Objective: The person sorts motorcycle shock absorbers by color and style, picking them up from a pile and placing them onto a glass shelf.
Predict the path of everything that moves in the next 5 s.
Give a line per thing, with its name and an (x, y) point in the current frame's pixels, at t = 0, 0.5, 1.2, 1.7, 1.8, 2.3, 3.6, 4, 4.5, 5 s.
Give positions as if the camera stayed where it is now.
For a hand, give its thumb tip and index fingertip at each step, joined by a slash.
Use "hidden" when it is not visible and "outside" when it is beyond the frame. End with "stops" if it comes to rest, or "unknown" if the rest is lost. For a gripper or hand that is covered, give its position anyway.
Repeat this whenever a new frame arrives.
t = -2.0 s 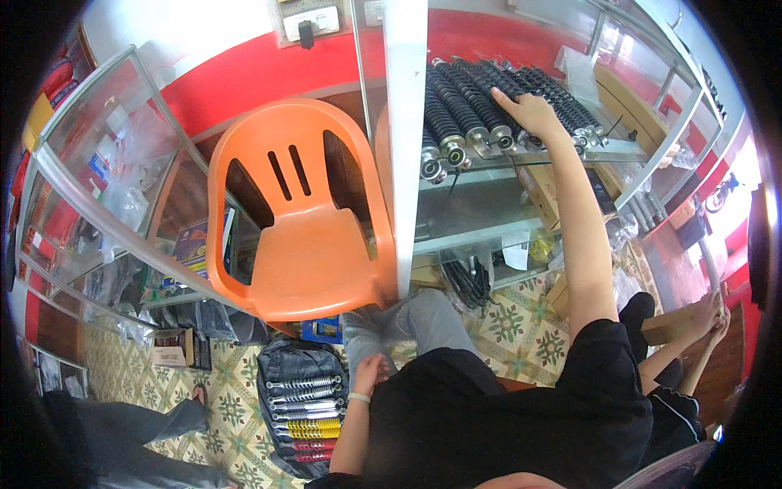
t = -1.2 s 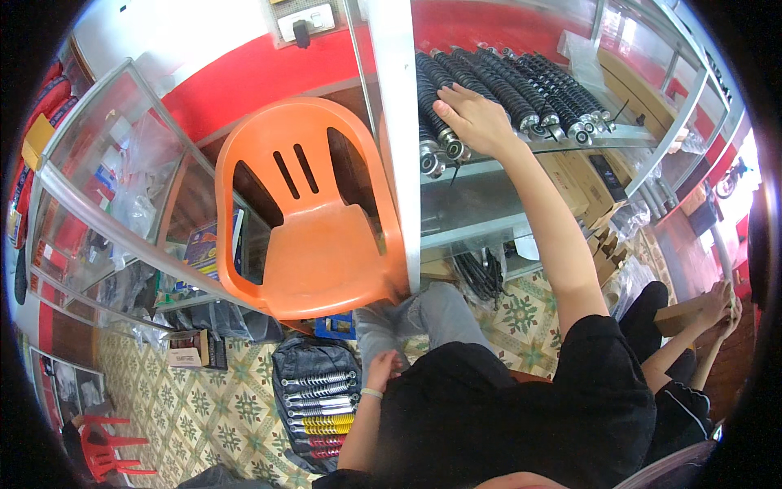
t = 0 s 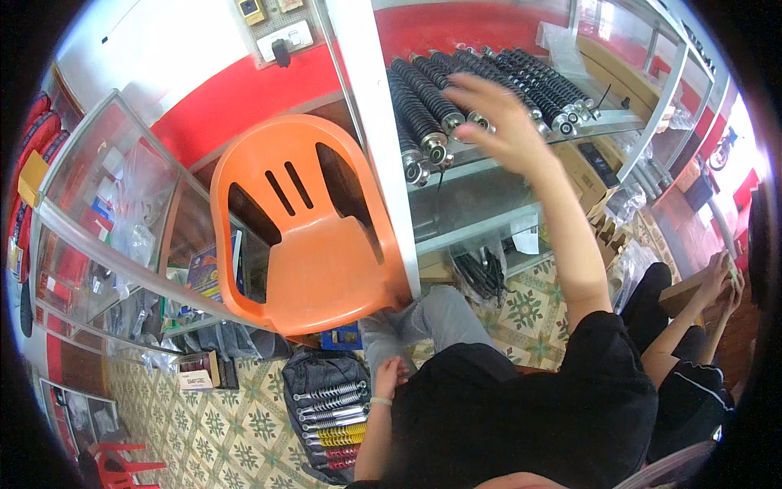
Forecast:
right hand: (456, 131)/(454, 93) (556, 97)/(547, 98) (520, 98)/(524, 95) (373, 137)/(372, 115) (370, 136)/(372, 113) (381, 127)/(390, 105) (417, 87)/(428, 77) (481, 77)/(490, 75) (497, 74)/(504, 69) (377, 129)/(380, 95)

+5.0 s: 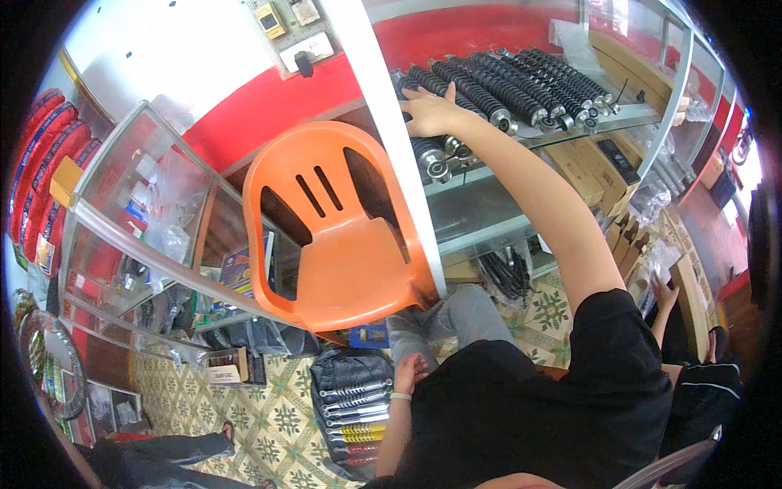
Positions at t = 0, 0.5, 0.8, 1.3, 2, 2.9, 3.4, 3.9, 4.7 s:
left hand: (415, 355)/(420, 355) (412, 356)/(419, 357) (412, 357)/(418, 357) (414, 357)/(419, 358) (415, 353)/(420, 353) (388, 420)/(392, 412) (389, 413)/(395, 403) (367, 405)/(356, 404) (385, 410)/(390, 407)
right hand: (390, 135)/(393, 103) (403, 118)/(422, 102) (401, 115)/(412, 102) (396, 135)/(394, 111) (401, 123)/(399, 106) (423, 74)/(426, 69) (393, 204)/(393, 194) (405, 374)/(405, 372) (402, 382)/(405, 372)

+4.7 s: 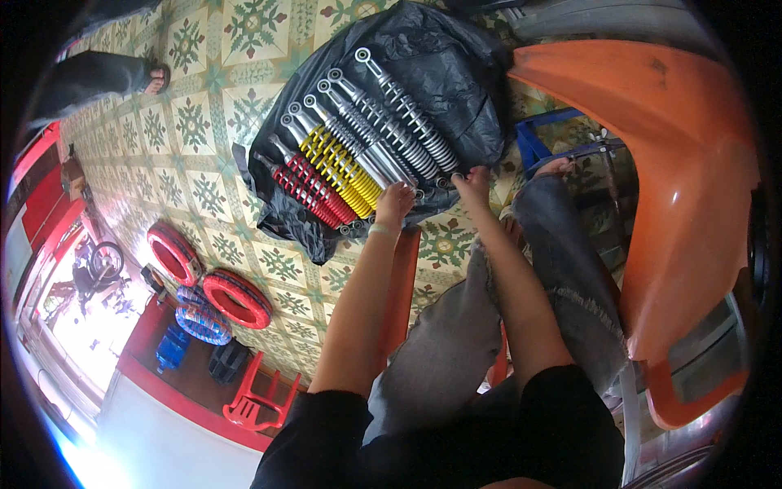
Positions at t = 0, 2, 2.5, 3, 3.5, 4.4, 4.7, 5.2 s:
pair of silver coil-spring shock absorbers: (403, 125) (415, 134) (418, 127) (467, 353) (539, 476) (596, 417) (593, 403) (601, 395)
left hand: (396, 180)/(404, 179) (369, 136)/(424, 118) (361, 113)/(428, 83) (239, 407)/(585, 402) outside/(558, 486) (627, 394)/(610, 402) (626, 384)/(613, 394) (632, 368)/(618, 385)
right hand: (453, 174)/(470, 171) (482, 183)/(481, 195) (508, 212)/(503, 228) (567, 387)/(530, 396) (496, 459)/(481, 448) (524, 440)/(522, 429) (530, 419)/(523, 412) (543, 412)/(546, 407)

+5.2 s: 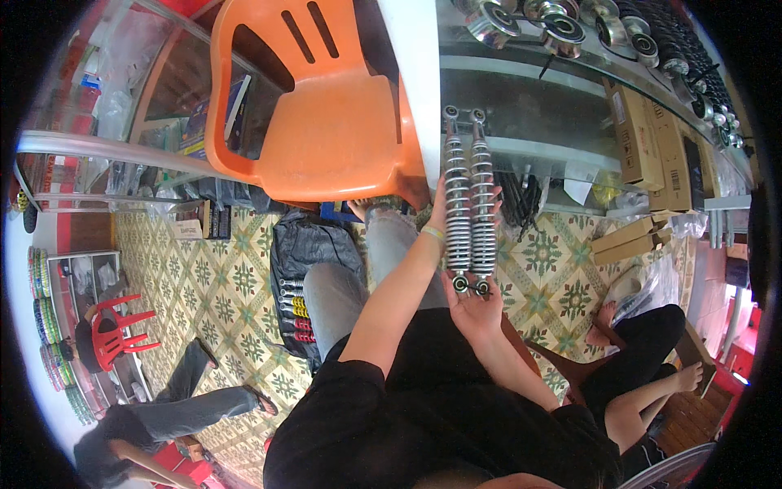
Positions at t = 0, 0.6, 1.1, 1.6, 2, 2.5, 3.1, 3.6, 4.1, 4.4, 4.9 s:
pair of silver coil-spring shock absorbers: (468, 203) (476, 188) (477, 137) (478, 125) (476, 111) (464, 106) (459, 95) (464, 91) (452, 86) (444, 82) (431, 77)
left hand: (442, 169)/(492, 178) (445, 201)/(473, 212) (441, 197)/(463, 206) (446, 198)/(461, 204) (445, 201)/(459, 206) (447, 200)/(462, 207) (447, 202)/(456, 208) (443, 205)/(452, 208) (286, 284)/(294, 275) (243, 309)/(248, 298) (336, 296)/(336, 296)
right hand: (488, 276)/(470, 269) (490, 252)/(474, 243) (487, 184)/(476, 178) (498, 180)/(504, 179) (451, 133)/(490, 109) (443, 124)/(481, 98) (440, 113)/(477, 90) (438, 110)/(473, 90) (471, 117)/(489, 102) (529, 100)/(538, 90) (290, 254)/(289, 251)

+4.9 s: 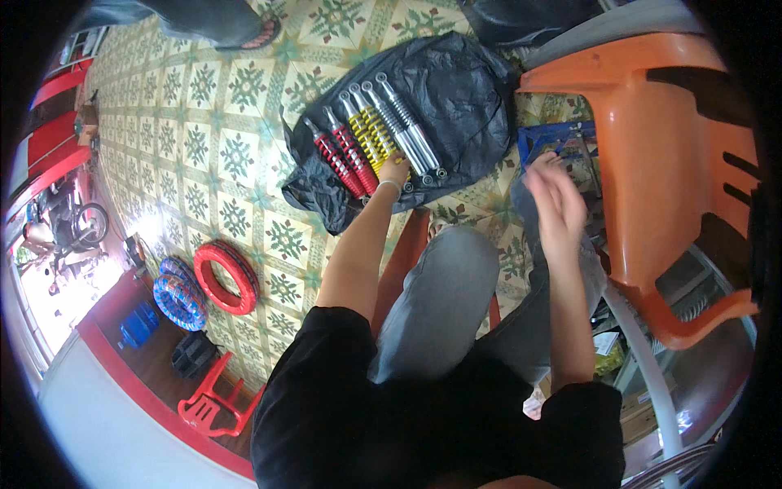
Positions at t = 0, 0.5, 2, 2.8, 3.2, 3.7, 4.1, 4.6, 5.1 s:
pair of chrome-sleeved shock absorbers: (406, 130) (403, 109) (465, 104) outside outside (608, 486) (621, 476) (626, 469) (629, 457)
left hand: (407, 160)/(402, 154) (425, 144)/(401, 140) (439, 137)/(438, 133) (492, 428)/(517, 385) (537, 419)/(547, 399) (586, 404)/(587, 387) (599, 392)/(599, 384) (615, 368)/(605, 378) (611, 352)/(612, 366)
right hand: (533, 180)/(531, 171) (458, 173)/(456, 177) (462, 147)/(445, 144) (472, 440)/(526, 392) (516, 440)/(546, 411) (563, 410)/(575, 392) (576, 400)/(584, 389) (583, 394)/(596, 391) (583, 386)/(599, 386)

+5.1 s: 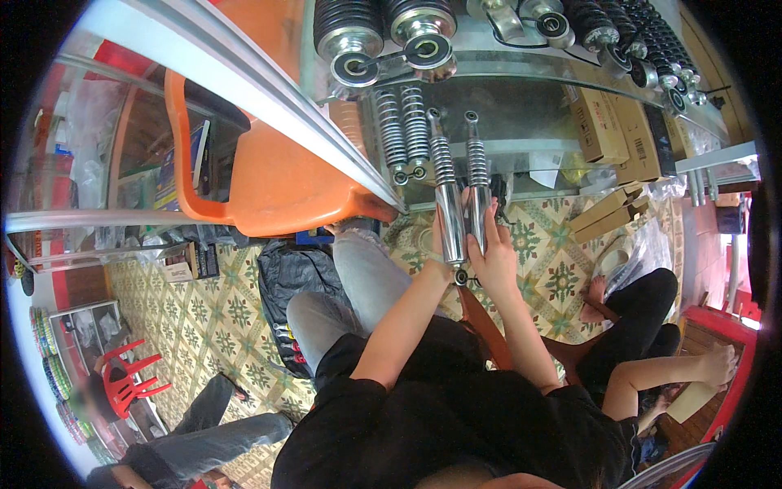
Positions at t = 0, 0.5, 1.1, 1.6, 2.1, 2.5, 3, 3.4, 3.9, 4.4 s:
pair of chrome-sleeved shock absorbers: (463, 196) (455, 193) (453, 157) (456, 151) (452, 139) (456, 130) (449, 112) stops
left hand: (438, 201)/(471, 189) (432, 204)/(461, 201) (428, 167)/(452, 161) (426, 169)/(447, 164) (446, 192)/(462, 181) (454, 176)/(471, 167) (440, 179)/(473, 175) (438, 174)/(471, 169) (433, 170)/(460, 174) (444, 172)/(468, 174)
right hand: (473, 239)/(492, 209) (461, 238)/(481, 208) (462, 192)/(472, 164) (446, 179)/(473, 149) (439, 169)/(471, 139) (445, 156)/(478, 128) (431, 132)/(467, 107) (428, 131)/(464, 106) (429, 133)/(460, 99) (434, 137)/(456, 95)

